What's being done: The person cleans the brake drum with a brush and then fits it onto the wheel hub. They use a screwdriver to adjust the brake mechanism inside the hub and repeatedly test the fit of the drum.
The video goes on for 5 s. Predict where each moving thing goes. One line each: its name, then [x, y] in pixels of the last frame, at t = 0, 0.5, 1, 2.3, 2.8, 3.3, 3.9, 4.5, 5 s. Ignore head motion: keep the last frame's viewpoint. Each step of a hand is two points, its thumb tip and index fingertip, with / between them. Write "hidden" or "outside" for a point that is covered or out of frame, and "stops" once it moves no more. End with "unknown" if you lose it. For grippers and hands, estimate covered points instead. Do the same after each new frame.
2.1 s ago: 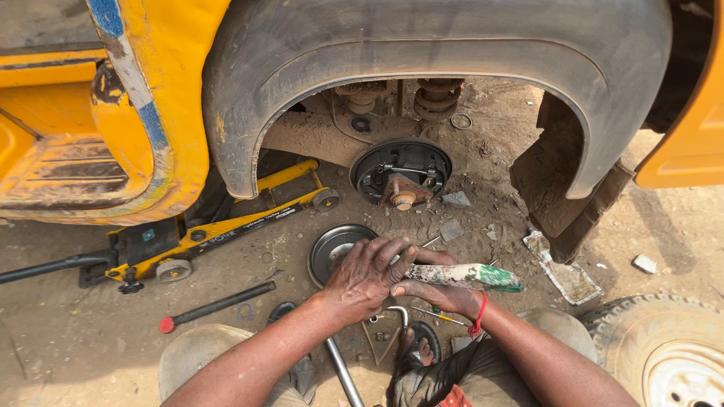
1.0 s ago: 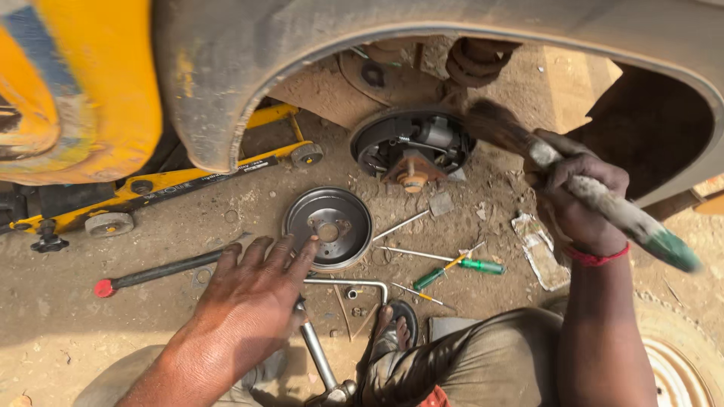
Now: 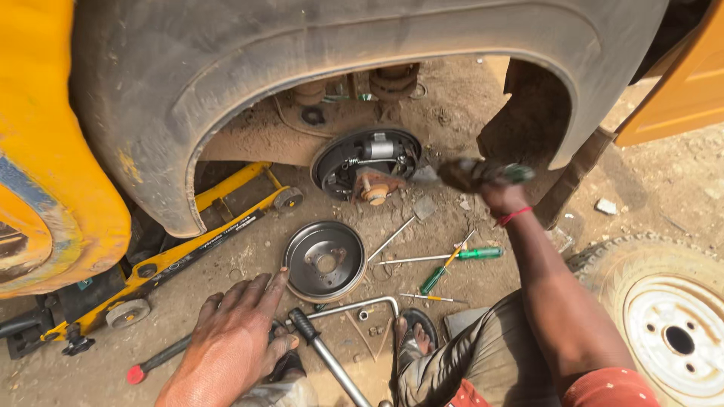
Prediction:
paintbrush with worn white and green handle: [484, 173] [504, 184] [458, 211] [459, 146] [364, 206] [333, 195] [331, 244] [349, 249] [382, 246]
left hand: [289, 346]/[280, 268] [298, 351]/[285, 268] [305, 354]/[299, 278] [279, 355]/[267, 270] [287, 351]/[279, 270] [280, 352]/[268, 270] [282, 361]/[272, 281] [295, 374]/[297, 288] [285, 367]/[297, 292]
right hand: [497, 165]/[497, 160] [479, 190]/[470, 183] [450, 215]/[447, 206] [424, 121]/[445, 106] [335, 202]/[339, 193] [316, 205]/[317, 198] [323, 247]/[313, 226] [337, 243]/[332, 239] [372, 237]/[357, 227]

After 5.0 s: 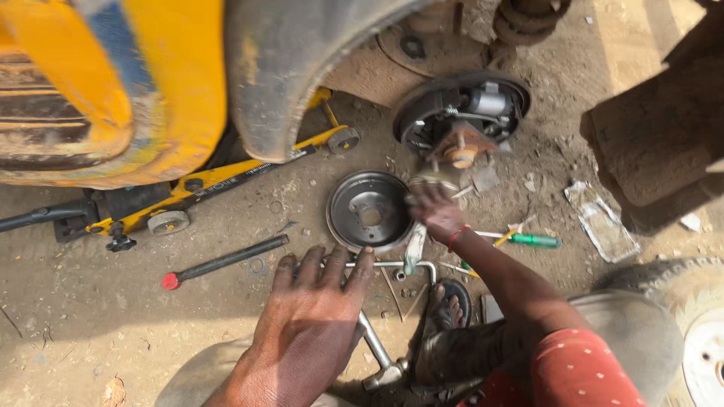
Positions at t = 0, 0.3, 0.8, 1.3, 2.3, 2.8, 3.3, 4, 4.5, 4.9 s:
paintbrush with worn white and green handle: [424, 217] [417, 214] [413, 209] [493, 149] [544, 124] [583, 136] [517, 150] [536, 186] [437, 221] [434, 226]
left hand: [343, 327]/[361, 254] [356, 337]/[381, 248] [374, 323]/[384, 245] [372, 331]/[382, 252] [366, 331]/[374, 254] [362, 331]/[364, 250] [366, 322]/[370, 243] [359, 321]/[366, 251] [363, 316]/[376, 247] [378, 327]/[381, 250]
right hand: [415, 207]/[400, 194] [405, 199]/[406, 186] [404, 215]/[394, 209] [466, 173]/[461, 169] [529, 154]/[529, 144] [539, 149]/[545, 137] [504, 157]/[516, 149] [503, 179]/[503, 178] [445, 222]/[423, 217] [429, 215]/[416, 213]

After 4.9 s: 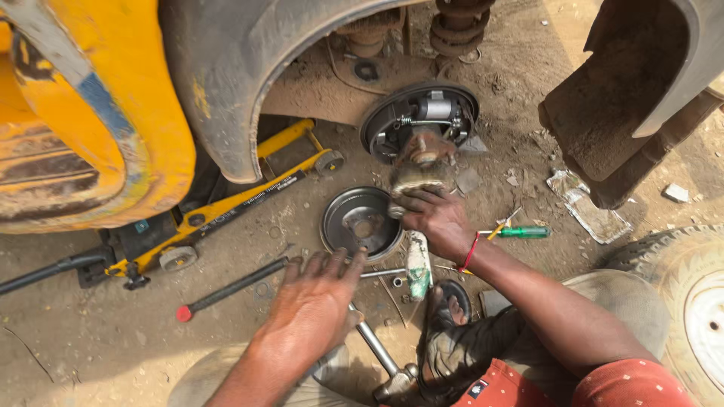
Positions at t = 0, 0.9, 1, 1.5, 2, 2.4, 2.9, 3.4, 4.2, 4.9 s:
paintbrush with worn white and green handle: [419, 220] [453, 205] [440, 216] [500, 151] [445, 211] [423, 217] [403, 224] [392, 189] [389, 196] [535, 98]
left hand: [359, 312]/[361, 239] [344, 309]/[355, 240] [324, 306]/[342, 244] [342, 319]/[353, 249] [340, 313]/[348, 247] [346, 316]/[356, 247] [349, 309]/[355, 239] [325, 304]/[321, 228] [330, 312]/[330, 235] [327, 318]/[331, 244]
right hand: [413, 210]/[400, 209] [437, 196]/[424, 188] [434, 201]/[426, 207] [493, 160]/[493, 152] [435, 221]/[431, 215] [422, 226]/[409, 218] [407, 215]/[393, 207] [386, 191]/[386, 188] [367, 198]/[370, 193] [533, 118]/[522, 112]

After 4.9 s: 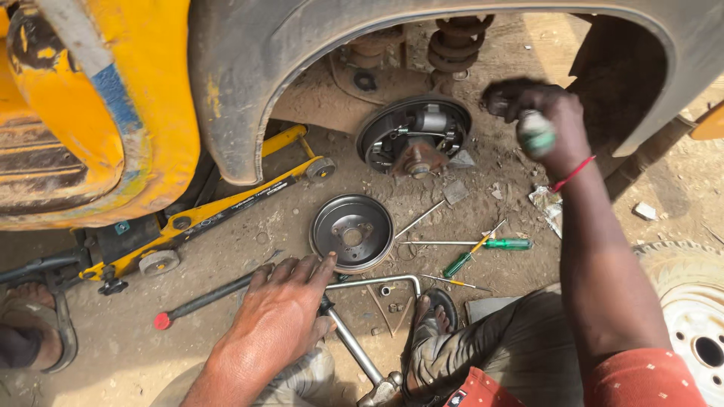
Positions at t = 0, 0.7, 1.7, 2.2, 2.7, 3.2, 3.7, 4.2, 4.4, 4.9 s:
paintbrush with worn white and green handle: [520, 113] [562, 149] [451, 219] [387, 208] [441, 210] [471, 227] [473, 207] [421, 220] [415, 199] [390, 212]
left hand: [324, 330]/[326, 255] [329, 326]/[329, 252] [336, 320]/[330, 249] [369, 340]/[379, 256] [344, 341]/[353, 260] [357, 337]/[359, 259] [349, 332]/[355, 256] [348, 325]/[350, 248] [339, 324]/[338, 252] [338, 323]/[340, 250]
right hand: [519, 131]/[508, 126] [523, 141]/[533, 147] [428, 203]/[427, 194] [372, 210]/[372, 203] [420, 212]/[420, 203] [433, 207]/[437, 203] [435, 209]/[439, 208] [395, 219]/[400, 217] [386, 204]/[394, 202] [369, 219]/[379, 211]

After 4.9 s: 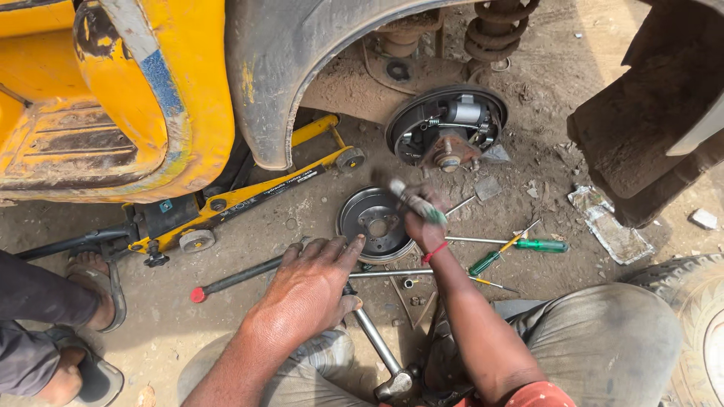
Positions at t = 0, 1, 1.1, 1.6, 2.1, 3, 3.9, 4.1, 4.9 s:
paintbrush with worn white and green handle: [411, 199] [385, 307] [390, 309] [400, 304] [400, 304] [400, 304] [400, 304] [409, 314] [421, 210]
round metal brake drum: [376, 225] [376, 225] [376, 225] [376, 225] [388, 213] [378, 207] stops
left hand: [355, 307]/[359, 236] [357, 319]/[359, 245] [357, 318]/[365, 244] [355, 313]/[359, 240] [354, 310]/[354, 238] [374, 191]/[335, 189] [368, 176]/[357, 178] [367, 174]/[356, 177] [352, 178]/[354, 182]
right hand: [394, 205]/[405, 197] [389, 325]/[383, 310] [394, 322]/[387, 304] [396, 264]/[390, 250] [396, 258]/[391, 244] [360, 216]/[363, 217] [400, 339]/[395, 325] [407, 353]/[396, 345] [418, 213]/[421, 206]

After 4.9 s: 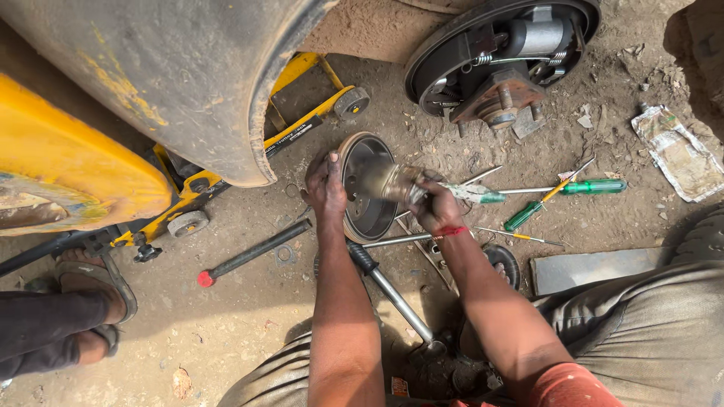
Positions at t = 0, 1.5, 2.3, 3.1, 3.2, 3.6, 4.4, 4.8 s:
paintbrush with worn white and green handle: [424, 187] [426, 173] [403, 192] [406, 178] [400, 205] [404, 193] [430, 161] [506, 172]
round metal brake drum: [365, 187] [371, 174] [373, 183] [379, 171] [382, 178] [382, 185] [393, 176] [398, 190]
left hand: [333, 152]/[338, 151] [370, 155]/[355, 150] [366, 154]/[354, 145] [382, 152]/[357, 139] [382, 153]/[361, 142] [365, 145]/[365, 136] [358, 158]/[313, 142] [378, 167]/[327, 145]
right hand: [419, 179]/[422, 170] [406, 189]/[400, 188] [401, 181]/[396, 179] [397, 205]/[398, 199] [401, 214]/[401, 210] [402, 187]/[399, 187] [409, 174]/[415, 169] [483, 170]/[512, 162]

